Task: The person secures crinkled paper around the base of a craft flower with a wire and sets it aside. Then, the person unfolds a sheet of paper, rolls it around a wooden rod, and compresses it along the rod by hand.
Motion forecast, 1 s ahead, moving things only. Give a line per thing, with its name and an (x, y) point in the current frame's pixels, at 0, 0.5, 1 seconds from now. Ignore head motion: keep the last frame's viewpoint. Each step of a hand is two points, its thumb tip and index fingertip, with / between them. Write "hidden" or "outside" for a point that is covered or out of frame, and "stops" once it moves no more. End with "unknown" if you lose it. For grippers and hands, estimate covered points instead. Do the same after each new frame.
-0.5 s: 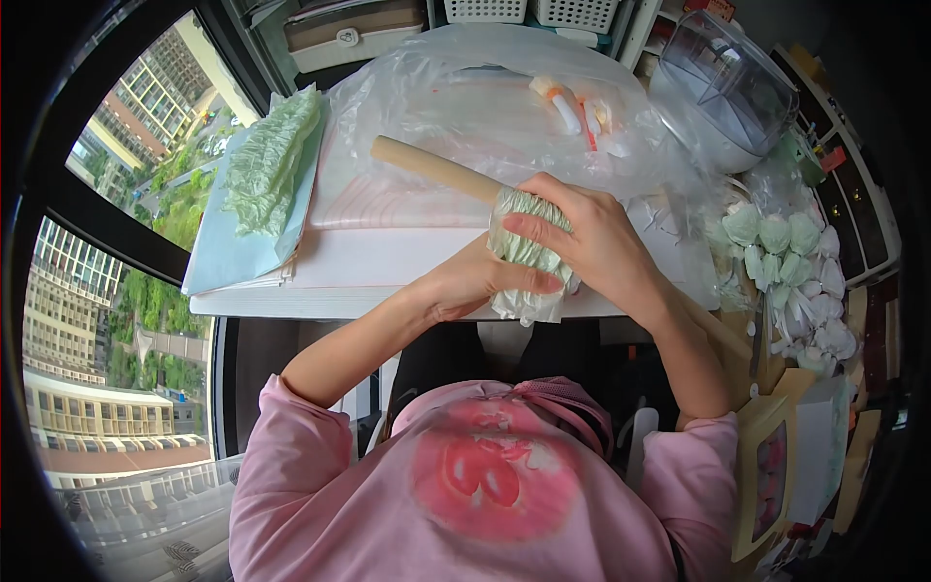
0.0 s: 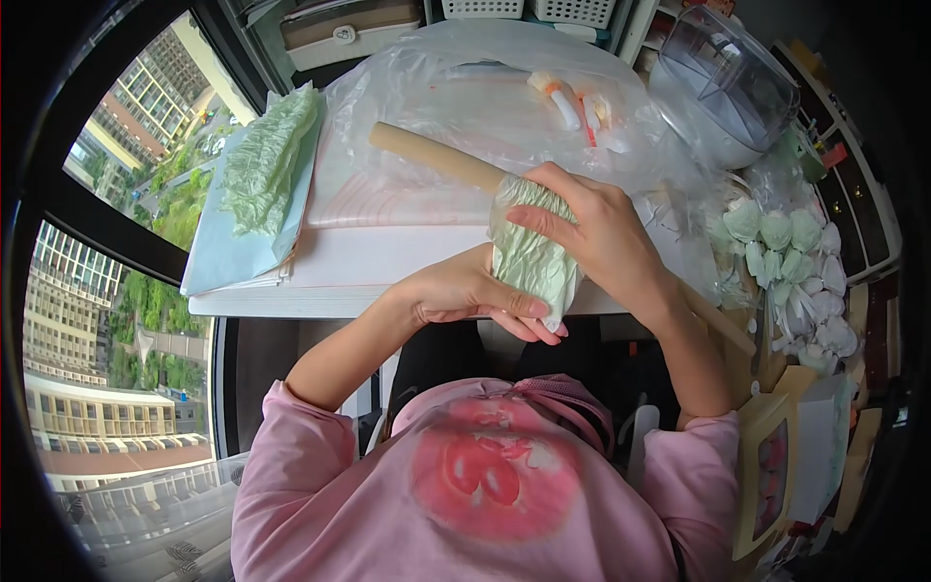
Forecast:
wooden rod: (567, 211) (564, 230) (561, 237)
crinkled pale green paper sheet: (534, 252) (524, 269) (514, 243)
left hand: (545, 309)/(559, 292) (499, 242)/(568, 260) (561, 299)/(550, 299)
right hand: (516, 216)/(534, 196) (500, 241)/(518, 213) (503, 247)/(516, 211)

